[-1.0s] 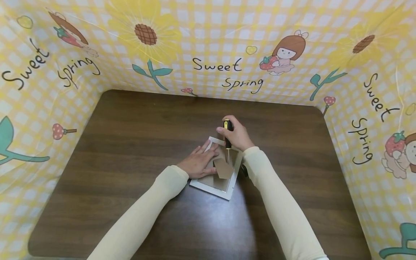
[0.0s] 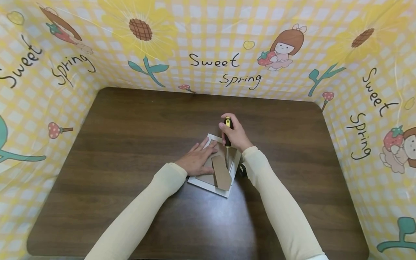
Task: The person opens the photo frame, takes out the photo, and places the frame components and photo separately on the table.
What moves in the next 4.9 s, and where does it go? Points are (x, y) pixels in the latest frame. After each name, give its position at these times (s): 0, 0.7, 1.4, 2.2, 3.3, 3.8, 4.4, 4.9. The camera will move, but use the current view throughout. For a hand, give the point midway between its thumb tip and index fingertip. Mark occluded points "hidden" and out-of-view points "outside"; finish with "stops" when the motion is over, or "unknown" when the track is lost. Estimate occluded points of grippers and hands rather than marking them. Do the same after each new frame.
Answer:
black and yellow screwdriver: (228, 142) (232, 141) (239, 143) (240, 143) (258, 137) (257, 142) (261, 158) (261, 158)
wooden photo frame: (215, 165) (216, 165) (217, 165) (216, 165) (217, 166) (215, 167) (215, 158) (216, 154)
brown backing board with stand: (218, 167) (218, 166) (219, 166) (218, 166) (218, 167) (217, 169) (218, 159) (216, 154)
left hand: (210, 160) (208, 161) (210, 160) (210, 160) (207, 159) (209, 159) (208, 152) (193, 157)
right hand: (213, 120) (220, 119) (229, 122) (235, 119) (249, 138) (249, 141) (223, 176) (222, 169)

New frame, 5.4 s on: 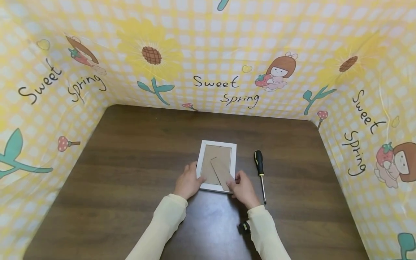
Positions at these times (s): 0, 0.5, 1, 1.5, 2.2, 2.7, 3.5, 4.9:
wooden photo frame: (216, 167) (219, 165) (222, 148) (215, 145) (217, 153) (218, 161) (229, 156) (230, 148)
brown backing board with stand: (216, 166) (219, 163) (219, 145) (211, 142) hidden hidden hidden (223, 177)
photo of a potted plant: hidden hidden hidden hidden (215, 153) (220, 162) (229, 155) (231, 156)
left hand: (194, 169) (196, 166) (213, 161) (210, 164) (198, 164) (197, 164) (206, 157) (209, 151)
right hand: (224, 181) (221, 178) (215, 164) (207, 165) (225, 163) (224, 166) (234, 163) (234, 154)

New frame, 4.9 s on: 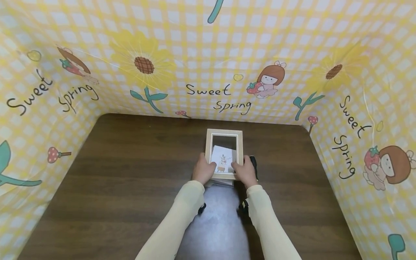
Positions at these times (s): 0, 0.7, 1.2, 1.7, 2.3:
wooden photo frame: (224, 154) (227, 156) (206, 150) (190, 143) (186, 148)
left hand: (203, 158) (204, 159) (183, 150) (177, 154) (173, 163)
right hand: (229, 160) (233, 162) (206, 156) (190, 165) (186, 166)

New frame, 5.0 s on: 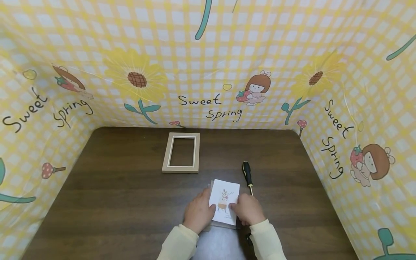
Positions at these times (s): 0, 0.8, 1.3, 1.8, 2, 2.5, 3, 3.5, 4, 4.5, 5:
brown backing board with stand: (224, 225) (214, 227) (214, 227) (214, 227) (214, 227) (214, 227) (214, 227) (214, 227) (214, 227) (229, 226) (229, 214)
clear plastic pane: (223, 204) (223, 195) (225, 173) (222, 163) (221, 162) (221, 162) (222, 158) stops
left hand: (205, 195) (204, 186) (205, 173) (204, 166) (203, 166) (205, 168) (205, 167) (202, 171) (202, 196) (210, 200) (211, 200)
right hand: (227, 207) (228, 201) (230, 188) (227, 175) (227, 173) (227, 170) (226, 169) (228, 171) (229, 198) (232, 197) (232, 197)

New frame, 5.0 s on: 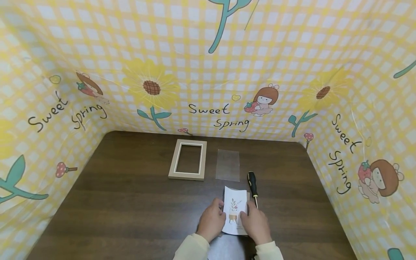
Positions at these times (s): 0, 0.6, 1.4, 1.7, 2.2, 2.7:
brown backing board with stand: (234, 223) (234, 212) (234, 212) (234, 212) (233, 206) (224, 216)
photo of a potted plant: (235, 211) (198, 218) (177, 223) stops
left hand: (216, 207) (182, 212) (158, 220) (161, 219) (217, 238) (212, 243)
right hand: (237, 205) (200, 213) (180, 219) (187, 215) (224, 207) (216, 219)

